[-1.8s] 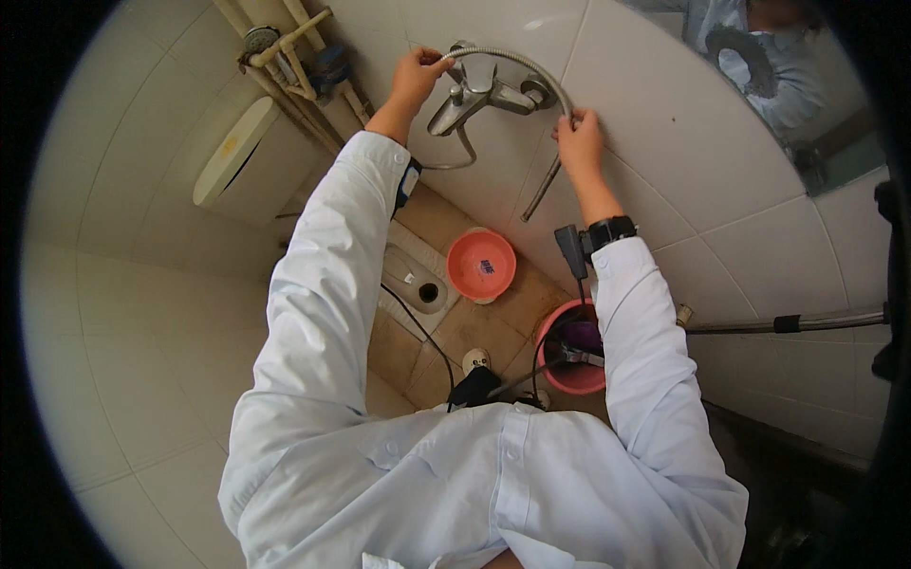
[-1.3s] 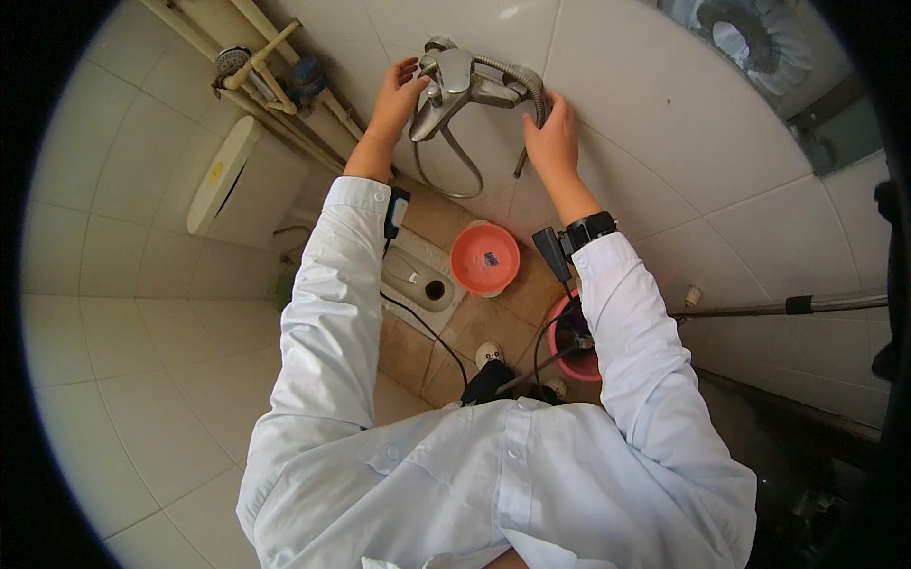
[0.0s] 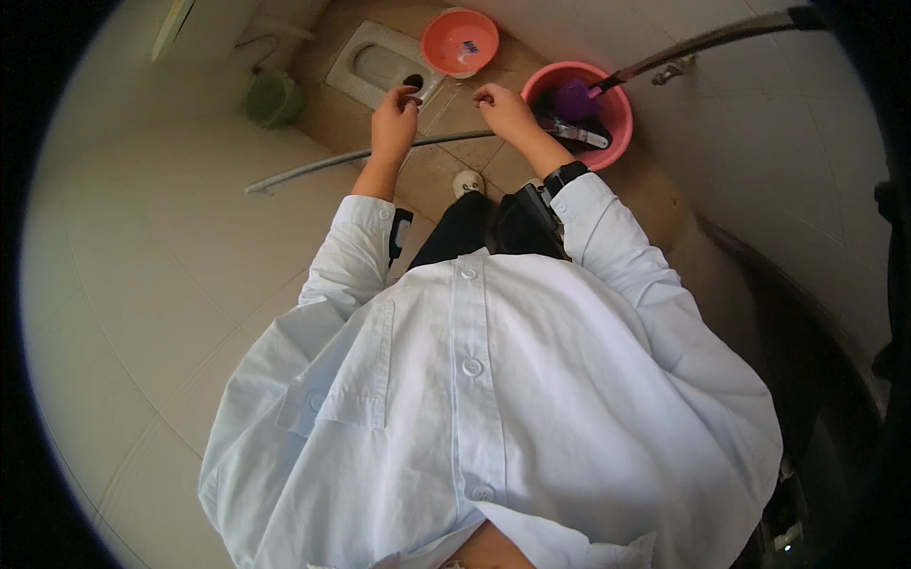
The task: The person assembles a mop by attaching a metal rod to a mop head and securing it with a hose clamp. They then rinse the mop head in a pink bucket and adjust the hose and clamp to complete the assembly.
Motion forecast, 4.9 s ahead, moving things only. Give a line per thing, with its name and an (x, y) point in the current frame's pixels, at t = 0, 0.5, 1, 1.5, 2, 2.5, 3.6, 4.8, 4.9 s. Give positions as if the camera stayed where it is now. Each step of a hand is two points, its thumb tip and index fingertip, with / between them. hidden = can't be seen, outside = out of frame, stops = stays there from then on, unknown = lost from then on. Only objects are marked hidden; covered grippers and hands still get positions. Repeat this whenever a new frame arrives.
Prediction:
gray-handled mop with metal clamp head: (430, 139) (395, 162) (370, 102) (404, 147) (406, 146) (412, 156) (407, 151) (415, 162) (421, 170)
left hand: (411, 102)/(413, 90) (280, 190)/(282, 177) (222, 249)/(211, 255) (239, 195)/(238, 189) (257, 185)/(272, 196) (300, 172)/(309, 184) (275, 157)/(282, 172) (298, 192)/(302, 207) (298, 200)/(302, 214)
right hand: (479, 102)/(475, 95) (298, 213)/(288, 202) (275, 175)/(288, 165) (313, 194)/(322, 180) (345, 181)/(344, 169) (365, 174)/(364, 168) (339, 161)/(344, 158) (357, 187)/(362, 183) (356, 189)/(363, 185)

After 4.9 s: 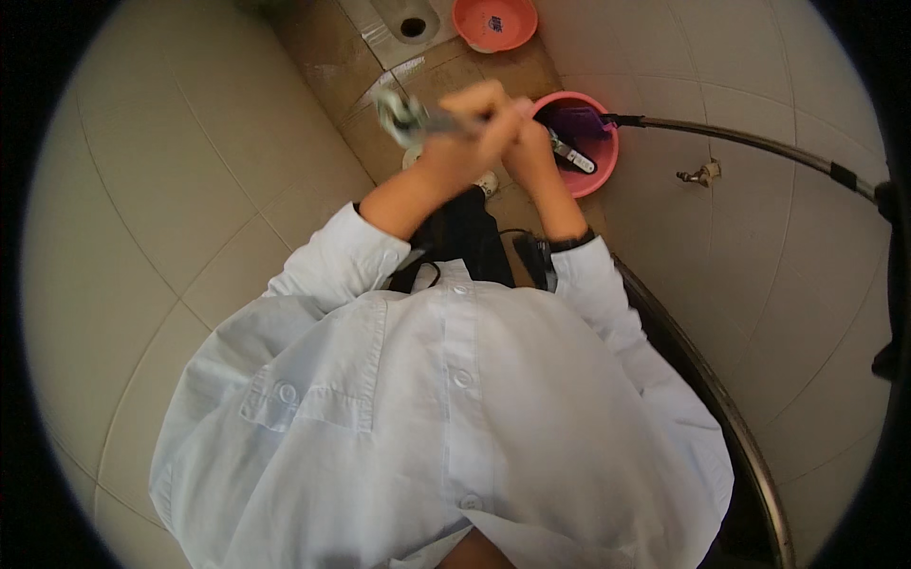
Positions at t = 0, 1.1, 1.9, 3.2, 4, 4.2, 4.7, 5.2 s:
gray-handled mop with metal clamp head: (498, 129) (501, 75) (542, 110) (777, 270) (846, 399) (845, 398) (778, 313) (787, 320)
left hand: (507, 104)/(482, 125) (518, 46)/(501, 65) (566, 76)/(546, 99) (820, 345)/(828, 327) unknown
right hand: (484, 123)/(496, 123) (484, 90)/(492, 81) (518, 109)/(524, 109) (740, 215)/(744, 196) (838, 310)/(816, 287) (831, 311)/(815, 288) (755, 260)/(744, 239) (773, 272)/(770, 253)

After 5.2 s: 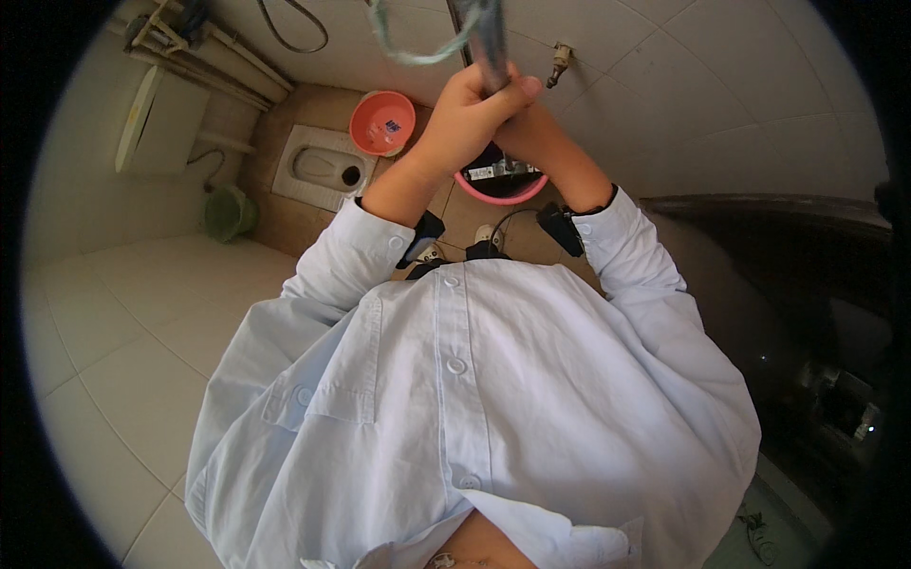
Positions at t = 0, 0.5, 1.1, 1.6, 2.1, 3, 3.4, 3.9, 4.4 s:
gray-handled mop with metal clamp head: (501, 114) (507, 72) (656, 70) (654, 78) (615, 86) (617, 101) (624, 110) (633, 100) (627, 62)
left hand: (527, 81)/(516, 89) (533, 33)/(507, 47) (708, 44)/(700, 42) (732, 59)/(731, 29) (488, 137)/(478, 139) (471, 127)/(466, 127) (490, 143)/(483, 145) (492, 137)/(481, 141) (472, 104)/(465, 103)
right hand: (472, 111)/(474, 103) (474, 81)/(474, 68) (624, 63)/(625, 51) (586, 104)/(583, 109) (599, 54)/(603, 78) (587, 52)/(593, 76) (588, 61)/(593, 85) (599, 48)/(604, 69) (604, 43)/(610, 66)

